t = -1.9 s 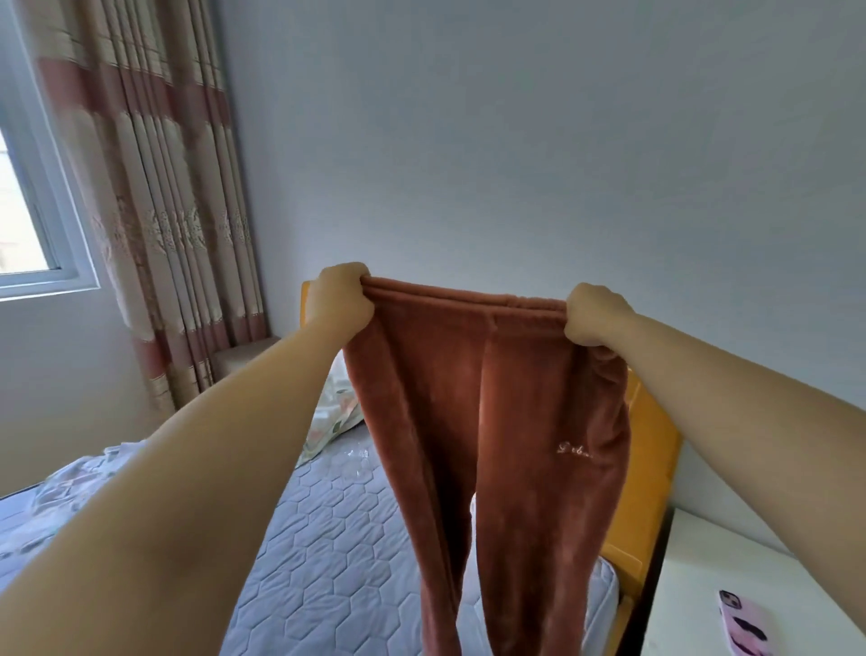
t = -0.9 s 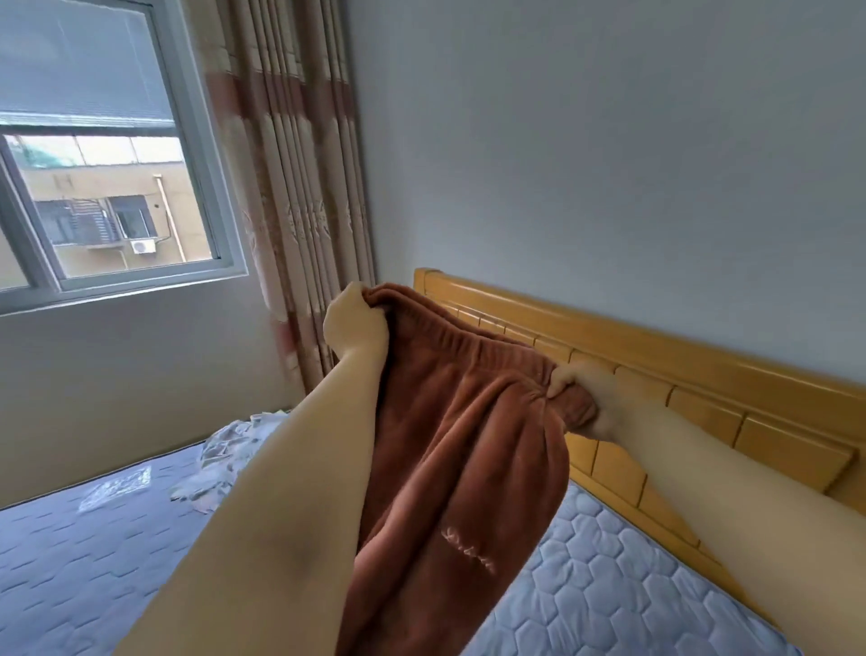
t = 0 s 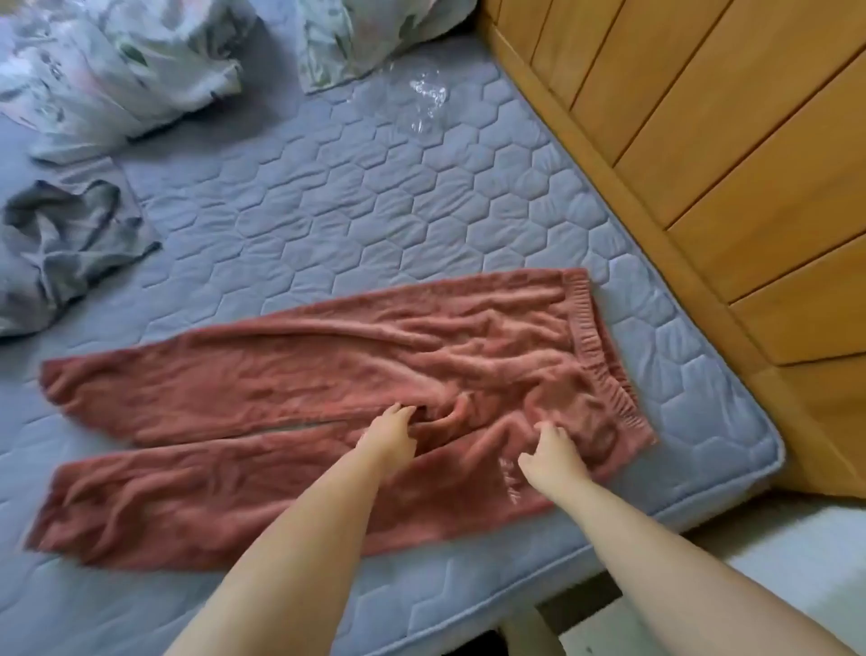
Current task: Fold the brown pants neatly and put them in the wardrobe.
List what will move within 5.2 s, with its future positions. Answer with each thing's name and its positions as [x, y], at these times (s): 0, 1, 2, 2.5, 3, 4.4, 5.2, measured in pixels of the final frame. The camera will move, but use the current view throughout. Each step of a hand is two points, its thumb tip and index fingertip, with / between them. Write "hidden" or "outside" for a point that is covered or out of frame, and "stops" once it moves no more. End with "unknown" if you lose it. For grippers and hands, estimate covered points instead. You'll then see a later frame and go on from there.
brown fleece pants: [372, 403] [333, 442] [322, 442] [344, 435] [352, 435] [368, 378] [395, 410]
left hand: [411, 436]/[416, 410] [107, 527]/[71, 581] [323, 571]/[330, 570] [444, 537]/[461, 475] [416, 539]/[431, 515] [430, 410]/[426, 406] [448, 392]/[445, 378]
right hand: [521, 455]/[536, 432] [265, 549]/[268, 550] [444, 546]/[426, 502] [564, 489]/[566, 500] [620, 528]/[606, 515] [587, 359]/[601, 377] [647, 394]/[646, 384]

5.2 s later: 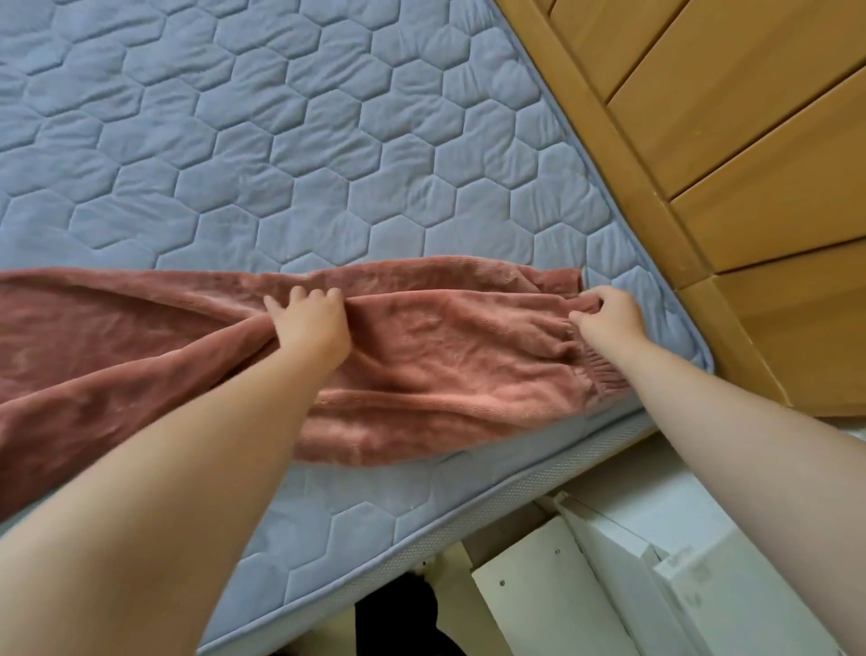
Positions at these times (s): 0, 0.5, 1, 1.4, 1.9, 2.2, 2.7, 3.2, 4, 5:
brown fleece pants: [257, 345] [226, 347] [254, 359] [196, 369] [116, 363] [150, 365] [74, 411] [45, 398] [47, 409] [214, 383]
left hand: [333, 320]/[333, 304] [311, 331]/[317, 267] [132, 468]/[146, 460] outside outside outside outside outside outside outside
right hand: [573, 314]/[574, 301] [547, 282]/[557, 236] [279, 396]/[260, 346] [92, 419]/[126, 412] [84, 336]/[118, 326] [64, 403]/[119, 367] outside/[13, 409] outside/[25, 366] outside [92, 375]/[186, 355]

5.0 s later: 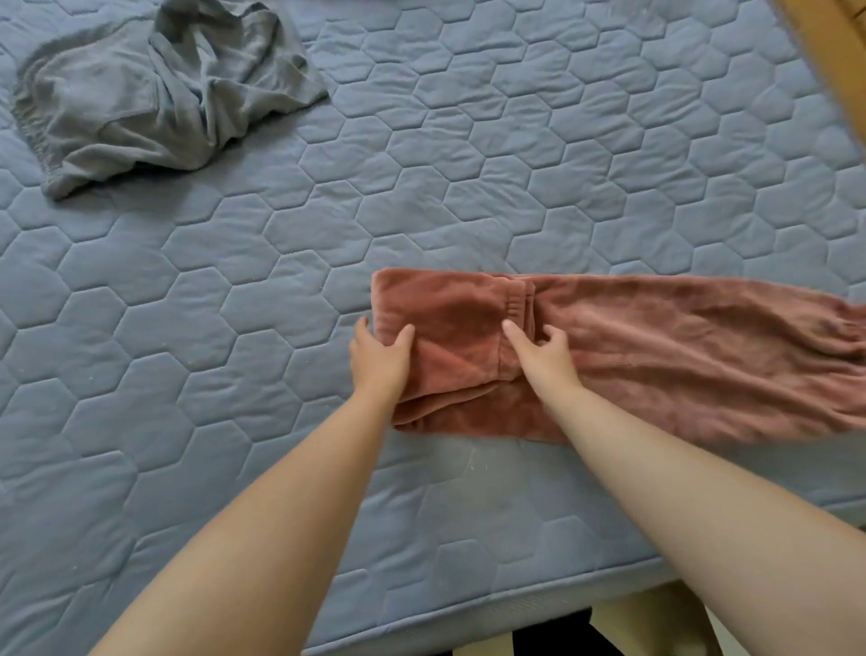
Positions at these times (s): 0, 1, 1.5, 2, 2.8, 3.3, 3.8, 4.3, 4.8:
brown fleece pants: [616, 354] [629, 362] [730, 351] [730, 364] [759, 343] [860, 365] [841, 361] outside hidden
left hand: [410, 326]/[372, 318] [434, 344]/[415, 341] [709, 348]/[646, 304] [540, 338]/[521, 340] [687, 333]/[641, 327] [846, 349]/[839, 310] [824, 343]/[767, 355] outside unknown
right hand: [501, 324]/[543, 326] [513, 359]/[536, 323] [726, 340]/[700, 353] [626, 371]/[630, 346] [745, 337]/[731, 340] outside outside/[855, 373] outside unknown

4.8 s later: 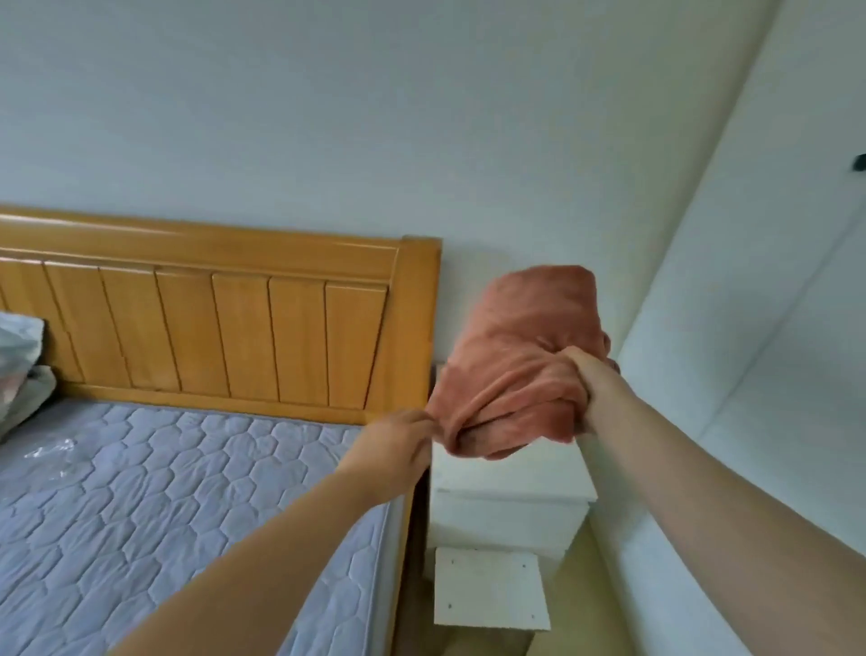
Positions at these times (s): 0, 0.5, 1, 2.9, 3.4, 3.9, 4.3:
brown fleece pants: [521, 363] outside hidden hidden hidden hidden hidden
left hand: [426, 435]/[444, 429] outside unknown
right hand: [553, 349]/[560, 355] outside unknown

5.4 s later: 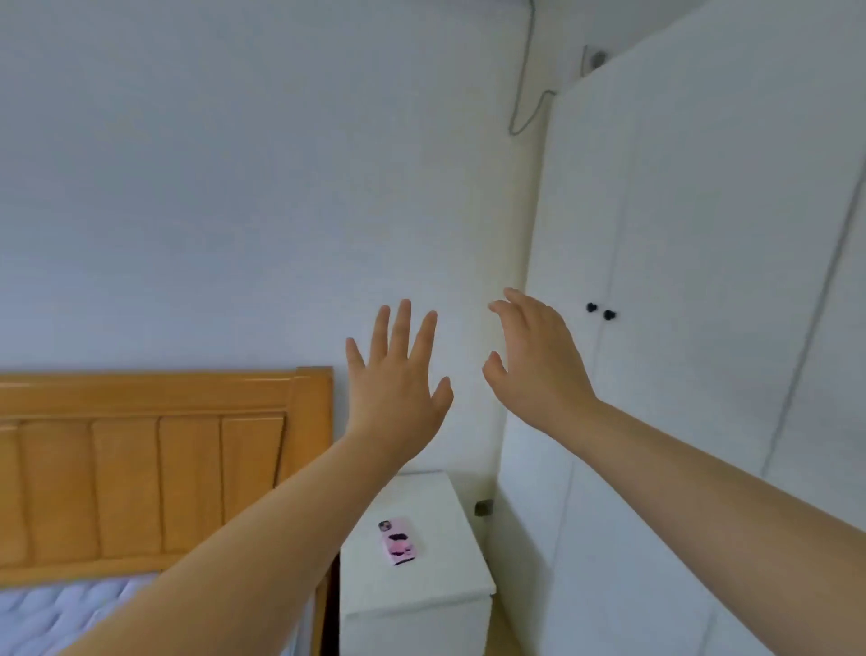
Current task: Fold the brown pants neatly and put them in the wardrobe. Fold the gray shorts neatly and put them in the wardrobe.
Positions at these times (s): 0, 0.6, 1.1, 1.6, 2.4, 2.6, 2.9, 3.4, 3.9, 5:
gray shorts: hidden hidden hidden hidden hidden hidden hidden hidden outside [103, 606]
left hand: [448, 366]/[426, 300] outside unknown
right hand: [495, 350]/[495, 303] outside unknown

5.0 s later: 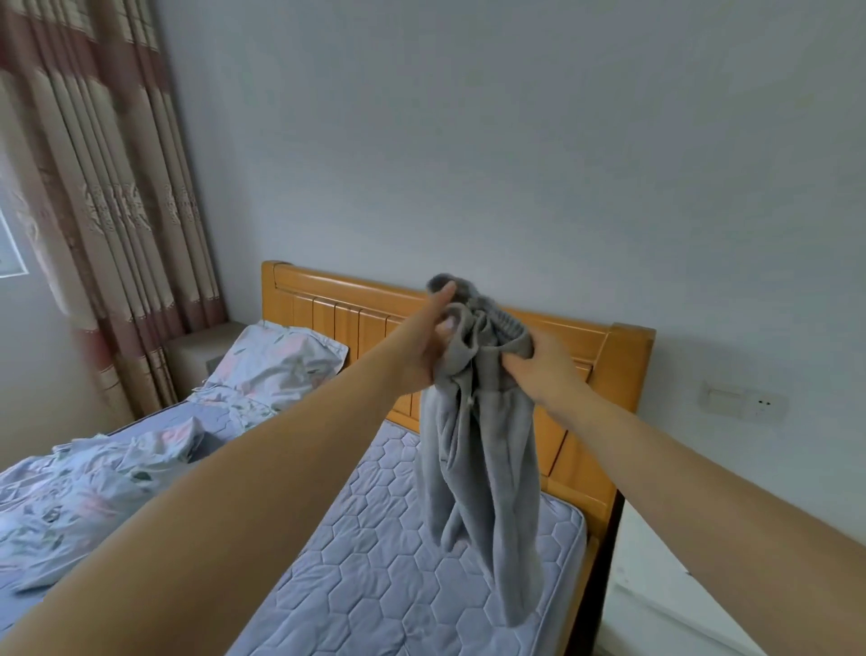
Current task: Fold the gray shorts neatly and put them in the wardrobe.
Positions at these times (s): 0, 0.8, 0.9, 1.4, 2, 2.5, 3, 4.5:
gray shorts: [480, 446] [341, 575] [303, 598] [281, 615] [363, 638] outside outside outside
left hand: [471, 291]/[485, 321] [278, 493]/[279, 497] [237, 517]/[243, 512] [249, 492]/[255, 488] outside outside outside outside
right hand: [499, 353]/[488, 344] [394, 485]/[384, 485] [356, 520]/[349, 518] [389, 539]/[376, 536] [454, 626]/[459, 622] [453, 638]/[459, 643] [465, 630]/[477, 639] outside

